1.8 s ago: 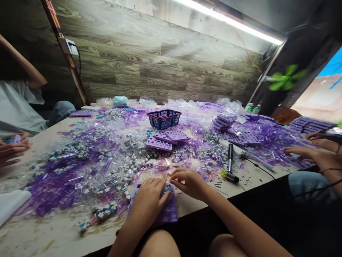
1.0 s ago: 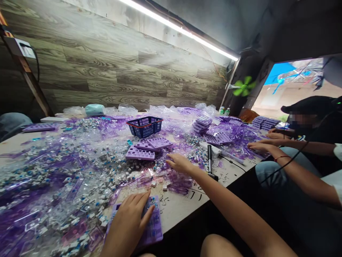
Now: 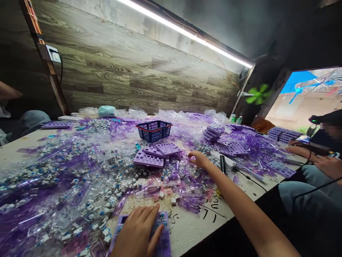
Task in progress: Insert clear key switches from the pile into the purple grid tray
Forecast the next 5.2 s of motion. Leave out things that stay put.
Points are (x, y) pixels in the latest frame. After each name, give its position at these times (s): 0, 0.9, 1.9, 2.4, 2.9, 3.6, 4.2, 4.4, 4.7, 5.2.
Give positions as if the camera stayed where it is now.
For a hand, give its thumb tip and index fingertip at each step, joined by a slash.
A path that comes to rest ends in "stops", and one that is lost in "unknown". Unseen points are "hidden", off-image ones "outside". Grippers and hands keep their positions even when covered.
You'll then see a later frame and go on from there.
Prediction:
purple grid tray: (144, 237) (145, 243) (145, 248) (146, 248) (146, 248) (147, 249) (146, 249) stops
clear key switch: (190, 157) (190, 163) (171, 204) (169, 205) (166, 213) (166, 217) (165, 218) (165, 216) (164, 215) hidden
left hand: (160, 224)/(160, 207) (160, 223)/(160, 206) (162, 225)/(162, 207) (162, 227)/(161, 207) (162, 227)/(162, 209) (162, 230)/(164, 207) (163, 230)/(166, 217) (163, 228)/(167, 215) (160, 229)/(167, 218) (161, 228)/(165, 211)
right hand: (188, 159)/(188, 157) (188, 164)/(190, 165) (174, 209)/(166, 205) (170, 209)/(164, 204) (169, 215)/(165, 209) (168, 218)/(165, 219) (172, 221)/(163, 225) (174, 217)/(164, 225) (171, 215)/(164, 227) (187, 182)/(178, 180)

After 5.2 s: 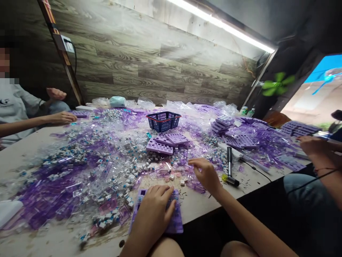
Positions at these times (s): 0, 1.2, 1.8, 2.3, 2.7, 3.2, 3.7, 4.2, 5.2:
clear key switch: hidden hidden hidden (146, 181) (143, 192) (143, 192) (143, 192) (138, 188) (143, 192)
left hand: (173, 200)/(175, 188) (168, 192)/(166, 179) (132, 194)/(130, 185) (128, 195)/(126, 187) (129, 197)/(126, 188) (130, 197)/(130, 187) (131, 196)/(131, 188) (133, 195)/(134, 186) (136, 201)/(144, 189)
right hand: (194, 167)/(186, 165) (167, 187)/(163, 179) (174, 163)/(171, 166) (150, 179)/(147, 181) (145, 191)/(142, 193) (145, 191)/(142, 194) (145, 191)/(144, 194) (143, 190)/(137, 188) (148, 192)/(144, 193)

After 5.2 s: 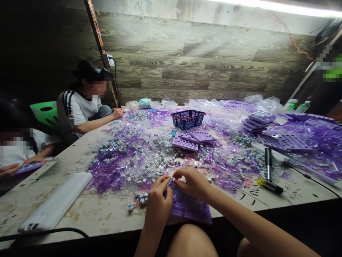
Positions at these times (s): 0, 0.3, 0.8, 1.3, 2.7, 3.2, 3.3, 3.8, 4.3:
left hand: (167, 185)/(173, 177) (167, 185)/(172, 177) (168, 188)/(174, 179) (170, 183)/(176, 181) (169, 180)/(169, 174) (167, 181)/(167, 173) (170, 180)/(171, 177) (171, 184)/(171, 184) (174, 184)/(172, 178)
right hand: (176, 180)/(173, 180) (174, 181)/(171, 182) (178, 188)/(173, 187) (176, 188)/(178, 190) (175, 186)/(171, 180) (173, 187)/(179, 186) (174, 187)/(180, 184) (176, 187)/(181, 182) (241, 156)/(232, 150)

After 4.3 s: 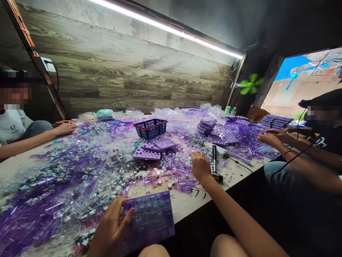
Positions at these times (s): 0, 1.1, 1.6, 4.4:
clear key switch: hidden (195, 161) (188, 158) (146, 184)
left hand: (131, 207)/(131, 200) (122, 203)/(122, 202) (122, 205)/(122, 203) (126, 209)/(128, 200)
right hand: (194, 159)/(188, 155) (197, 160)/(195, 160) (188, 160)/(189, 157) (147, 188)/(143, 182)

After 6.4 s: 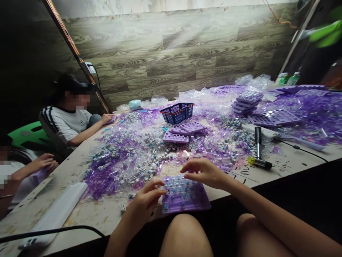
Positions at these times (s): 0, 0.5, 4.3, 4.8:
clear key switch: (183, 173) (175, 177) hidden (189, 173)
right hand: (185, 175)/(182, 173) (177, 179)/(174, 177) (184, 194)/(177, 185) (191, 172)/(184, 169)

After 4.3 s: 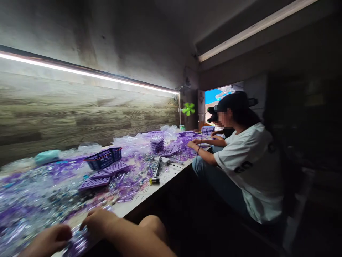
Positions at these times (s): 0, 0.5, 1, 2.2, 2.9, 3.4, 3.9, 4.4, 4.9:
purple grid tray: (79, 241) (79, 241) (79, 241) (79, 241) (79, 241) (79, 241) (79, 241) (84, 252) (79, 256)
clear key switch: hidden (99, 212) (100, 211) (99, 215) (94, 222) (77, 240) (76, 244) (74, 245) hidden
right hand: (89, 237)/(83, 231) (99, 210)/(96, 211) (101, 213)/(95, 210) (100, 218)/(95, 214) (96, 224)/(90, 221) (83, 240)/(78, 239) (83, 243)/(76, 244) (83, 242)/(73, 249) (76, 254)/outside

